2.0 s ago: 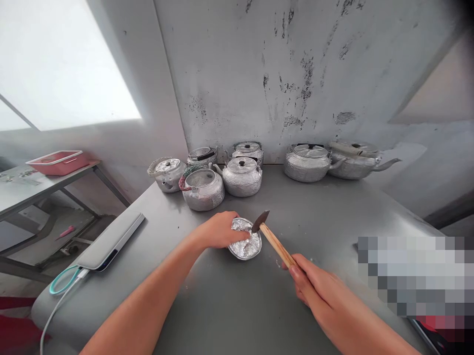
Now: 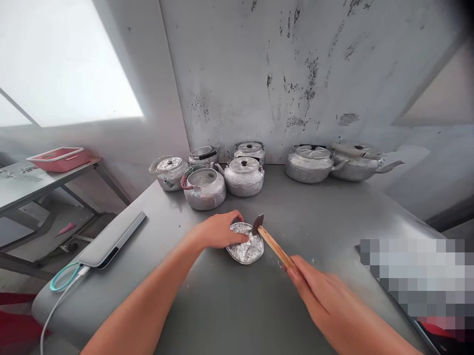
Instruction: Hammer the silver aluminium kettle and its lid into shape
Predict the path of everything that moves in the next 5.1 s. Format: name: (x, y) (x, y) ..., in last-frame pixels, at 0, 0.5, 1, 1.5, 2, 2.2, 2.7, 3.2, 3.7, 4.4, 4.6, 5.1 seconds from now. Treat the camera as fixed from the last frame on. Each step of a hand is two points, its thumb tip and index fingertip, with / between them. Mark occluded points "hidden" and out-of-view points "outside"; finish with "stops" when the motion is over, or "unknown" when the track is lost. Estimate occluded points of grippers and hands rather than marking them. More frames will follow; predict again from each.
left hand: (248, 238)/(242, 225) (248, 238)/(242, 225) (249, 238)/(242, 225) (248, 239)/(242, 225) (249, 239)/(241, 225) (248, 238)/(241, 225) (249, 238)/(242, 225) (249, 238)/(242, 226) (249, 237)/(241, 224) (254, 245)/(237, 239) (255, 252)/(234, 244) (253, 253)/(239, 244)
right hand: (292, 270)/(298, 295) (295, 271)/(299, 296) (295, 271)/(299, 296) (290, 273)/(291, 290) (292, 270)/(293, 284) (292, 268)/(296, 289) (295, 271)/(299, 296) (298, 266)/(301, 291) (293, 269)/(296, 295) (299, 276)/(307, 305) (301, 290)/(299, 302) (304, 289)/(296, 293)

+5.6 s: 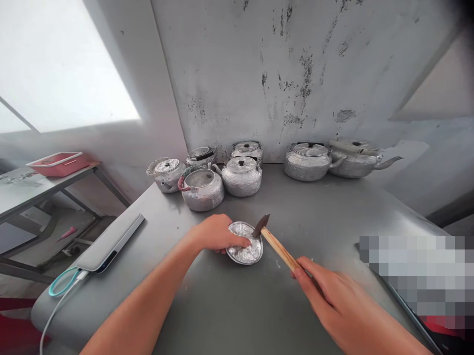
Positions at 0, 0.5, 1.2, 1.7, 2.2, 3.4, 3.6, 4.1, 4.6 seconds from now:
left hand: (251, 245)/(231, 244) (254, 247)/(232, 239) (257, 267)/(243, 231) (254, 254)/(247, 232) (248, 254)/(241, 232) (255, 281)/(253, 240) (255, 280)/(252, 235) (256, 278)/(252, 234) (254, 278)/(252, 238)
right hand: (297, 272)/(294, 283) (299, 272)/(298, 299) (297, 274)/(294, 296) (296, 274)/(300, 297) (296, 274)/(302, 304) (295, 271)/(299, 289) (297, 273)/(300, 296) (302, 271)/(306, 299) (296, 272)/(306, 301)

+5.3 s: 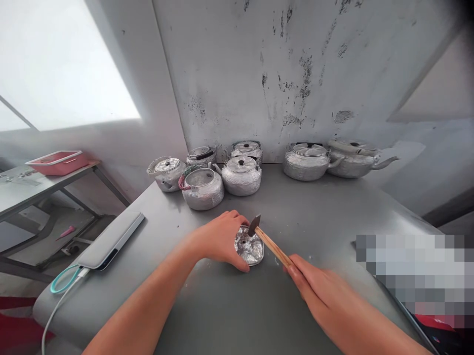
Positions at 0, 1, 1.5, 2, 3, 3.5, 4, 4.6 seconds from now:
round silver aluminium kettle lid: (247, 246) (241, 237) (242, 238) (239, 233) (239, 229) (238, 229) (239, 223) (241, 227)
left hand: (251, 274)/(250, 229) (239, 259)/(243, 223) (245, 241)/(242, 218) (241, 236)/(246, 223) (247, 224)/(233, 227) (248, 226)/(239, 228) (245, 217)/(234, 223) (250, 220)/(239, 228)
right hand: (294, 274)/(294, 293) (298, 274)/(305, 301) (296, 270)/(307, 301) (293, 269)/(298, 290) (288, 264)/(297, 292) (282, 253)/(279, 270) (282, 262)/(276, 279) (285, 265)/(280, 287)

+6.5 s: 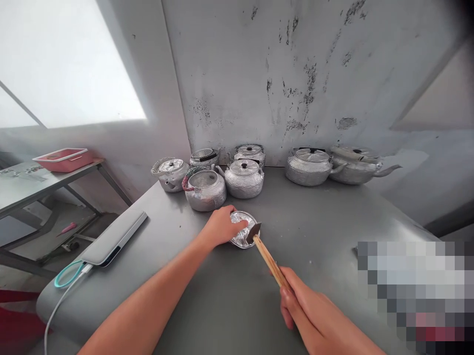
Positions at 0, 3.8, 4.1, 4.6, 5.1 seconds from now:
wooden-handled hammer: hidden (282, 253) (292, 247) (288, 259) (287, 266)
round silver aluminium kettle lid: (243, 229) (240, 229) (240, 236) stops
left hand: (248, 221)/(240, 220) (244, 217)/(236, 221) (241, 224)/(223, 230) (243, 227)/(221, 232) (242, 228)/(226, 236)

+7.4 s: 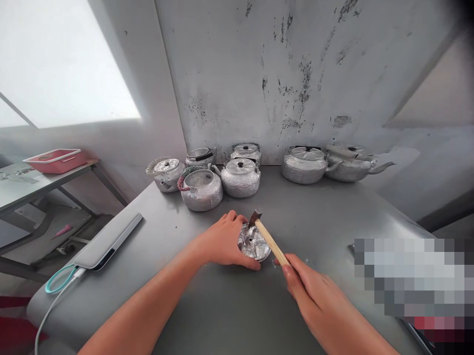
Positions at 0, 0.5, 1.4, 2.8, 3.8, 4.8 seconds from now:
left hand: (264, 271)/(251, 227) (268, 272)/(249, 231) (268, 268)/(246, 230) (281, 312)/(284, 268) (277, 307)/(281, 270) (264, 326)/(271, 261)
right hand: (282, 264)/(284, 286) (278, 264)/(279, 284) (276, 266)/(280, 284) (286, 273)/(272, 252) (288, 273)/(271, 246) (290, 272)/(273, 244)

